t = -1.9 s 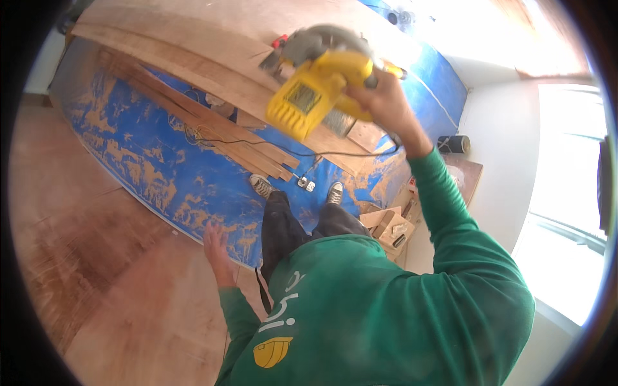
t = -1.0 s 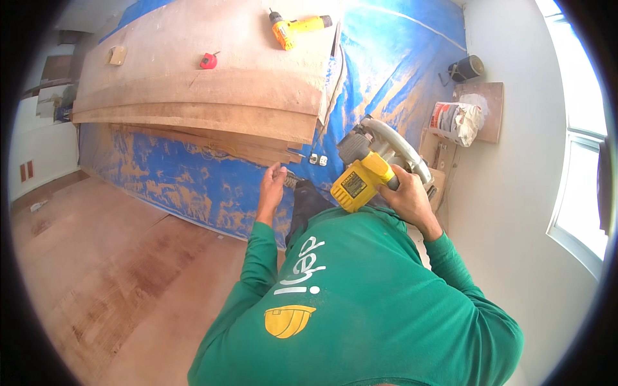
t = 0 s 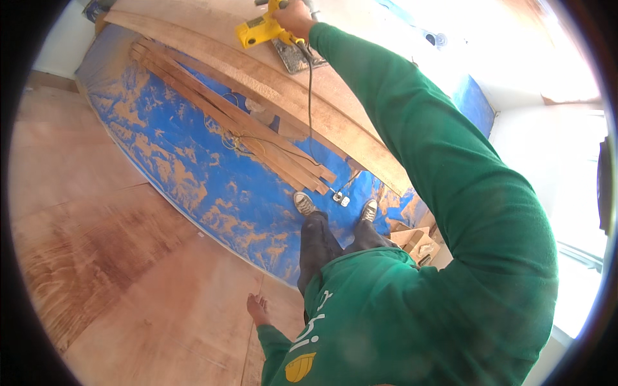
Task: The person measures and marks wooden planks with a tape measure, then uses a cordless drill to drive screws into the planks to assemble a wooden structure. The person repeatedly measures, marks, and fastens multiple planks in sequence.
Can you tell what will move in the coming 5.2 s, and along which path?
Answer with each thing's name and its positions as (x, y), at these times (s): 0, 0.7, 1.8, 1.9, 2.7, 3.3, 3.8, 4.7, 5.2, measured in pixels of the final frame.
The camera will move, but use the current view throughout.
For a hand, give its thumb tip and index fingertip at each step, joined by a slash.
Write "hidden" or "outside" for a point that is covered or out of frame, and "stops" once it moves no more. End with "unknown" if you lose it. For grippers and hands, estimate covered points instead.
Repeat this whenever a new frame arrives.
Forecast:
yellow circular saw: (278, 31) (317, 34) stops
red tape measure: (297, 41) (297, 41) (342, 236) (331, 228) (337, 217) (334, 214) (329, 216) (381, 204) (378, 180)
orange cordless drill: (422, 87) (422, 87) (422, 87) (422, 87) (422, 87) (422, 87) (422, 87) (449, 120) (454, 129)
left hand: (249, 292)/(250, 292) (351, 70)/(329, 46) (345, 231)/(339, 237) (334, 225)/(329, 230) (340, 214)/(336, 218) (337, 212)/(332, 215) (333, 213)/(329, 219) (375, 188)/(377, 191) (385, 158)/(383, 166)
right hand: (271, 16)/(282, 15) (396, 136)/(389, 133) (401, 170)/(397, 172) (409, 160)/(406, 145) (412, 160)/(406, 139) (414, 160)/(406, 138) (416, 151)/(410, 131) (444, 134)/(436, 125) (444, 136)/(439, 139)

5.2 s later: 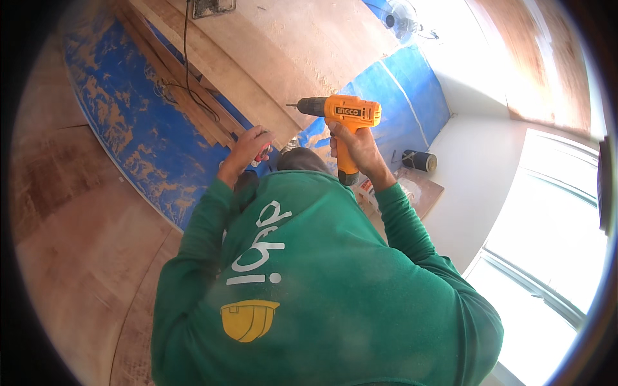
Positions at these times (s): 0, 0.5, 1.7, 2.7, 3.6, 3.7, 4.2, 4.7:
red tape measure: (261, 153) (273, 154) hidden (278, 76) stops
left hand: (273, 132)/(271, 140) (289, 141)/(290, 143) (298, 107)/(303, 102) (305, 114)/(312, 111) (306, 116)/(310, 112) (307, 117)/(309, 112) (306, 119)/(301, 109) (300, 108)/(296, 103)

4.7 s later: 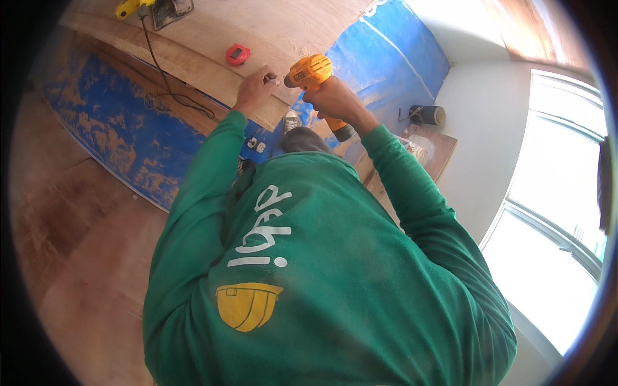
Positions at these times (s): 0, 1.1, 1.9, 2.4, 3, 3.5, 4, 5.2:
left hand: (277, 81)/(272, 78) (279, 87)/(278, 84) (279, 89)/(280, 85) (282, 90)/(284, 88) (286, 91)/(284, 88) stops

